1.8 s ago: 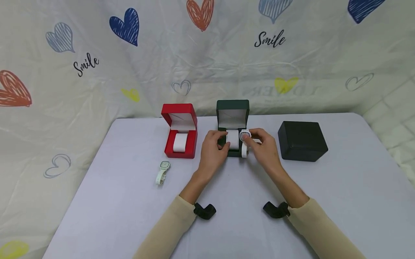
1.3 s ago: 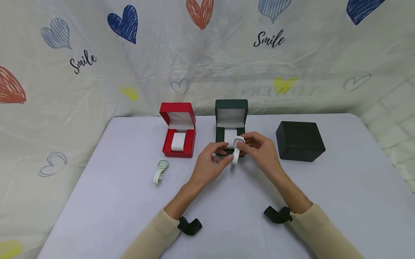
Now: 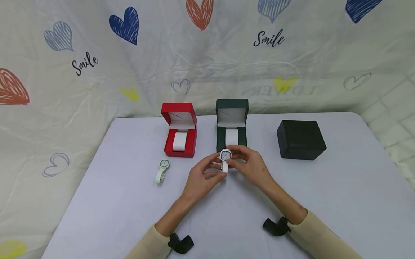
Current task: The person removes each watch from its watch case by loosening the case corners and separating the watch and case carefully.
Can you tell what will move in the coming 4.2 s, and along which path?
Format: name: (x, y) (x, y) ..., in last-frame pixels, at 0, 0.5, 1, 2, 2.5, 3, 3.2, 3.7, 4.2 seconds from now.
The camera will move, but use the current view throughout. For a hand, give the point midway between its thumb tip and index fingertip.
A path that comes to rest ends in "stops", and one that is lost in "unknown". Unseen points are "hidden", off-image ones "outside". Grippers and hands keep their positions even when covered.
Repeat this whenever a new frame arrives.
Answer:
white square-faced watch: (225, 159) (223, 166) (222, 170) stops
left hand: (229, 165) (226, 172) (226, 176) (226, 175) (226, 174) (225, 173) (224, 173) (228, 164) (248, 158)
right hand: (232, 156) (230, 163) (230, 167) (230, 167) (230, 167) (231, 166) (232, 165) (242, 159) (262, 146)

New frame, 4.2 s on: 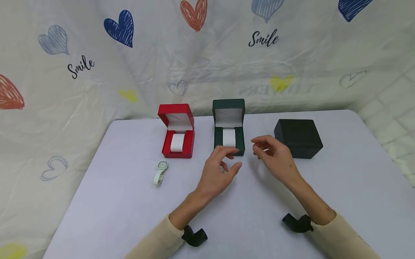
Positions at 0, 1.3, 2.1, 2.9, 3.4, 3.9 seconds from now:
left hand: (245, 158) (272, 152) (275, 149) (283, 146) (285, 146) (289, 145)
right hand: (258, 145) (305, 131) (314, 132) (312, 134) (312, 137) (314, 137)

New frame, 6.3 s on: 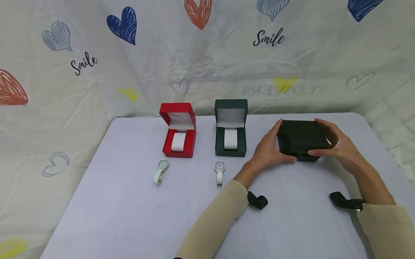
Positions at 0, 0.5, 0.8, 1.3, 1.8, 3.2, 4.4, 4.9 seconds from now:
black hinged watch case: (302, 140) (304, 139) (304, 138) (305, 138) (304, 138) (304, 135) (303, 132) (302, 132)
right hand: (321, 135) (323, 133) (324, 131) (322, 129) (322, 127) (322, 119) (325, 114) (323, 115)

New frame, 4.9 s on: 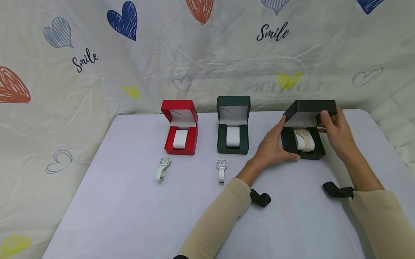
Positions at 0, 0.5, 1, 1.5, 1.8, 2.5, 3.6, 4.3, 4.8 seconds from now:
right hand: (328, 112) (327, 106) (324, 111) (325, 125) (315, 134) (307, 140) (312, 139) (314, 137) (316, 137)

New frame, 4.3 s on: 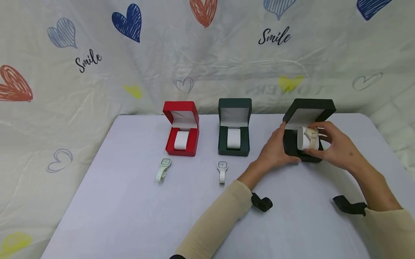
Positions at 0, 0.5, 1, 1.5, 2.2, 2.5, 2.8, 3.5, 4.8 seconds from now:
beige round-faced watch: (313, 136) (313, 135) (317, 135) (314, 138) (311, 141) (308, 141) (308, 143) (307, 145) (307, 156)
white watch cushion: (307, 139) (308, 138) (311, 137) (309, 141) (306, 144) (305, 144) (304, 147) (304, 148) (304, 158)
left hand: (299, 140) (292, 140) (303, 136) (307, 136) (308, 135) (307, 136) (309, 140) (307, 142) (307, 152)
right hand: (314, 140) (316, 139) (318, 138) (317, 142) (318, 144) (316, 147) (315, 150) (313, 151) (311, 160)

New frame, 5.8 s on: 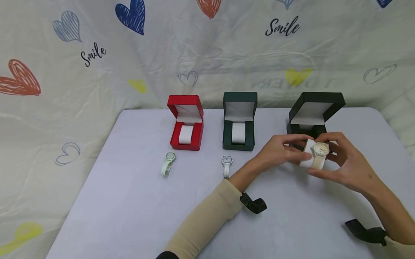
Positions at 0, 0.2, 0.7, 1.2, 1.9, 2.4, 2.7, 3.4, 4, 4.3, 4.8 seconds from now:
left hand: (318, 148) (317, 148) (314, 144) (312, 143) (314, 148) (314, 148) (315, 148) (314, 149) (312, 147) (314, 148) (310, 144)

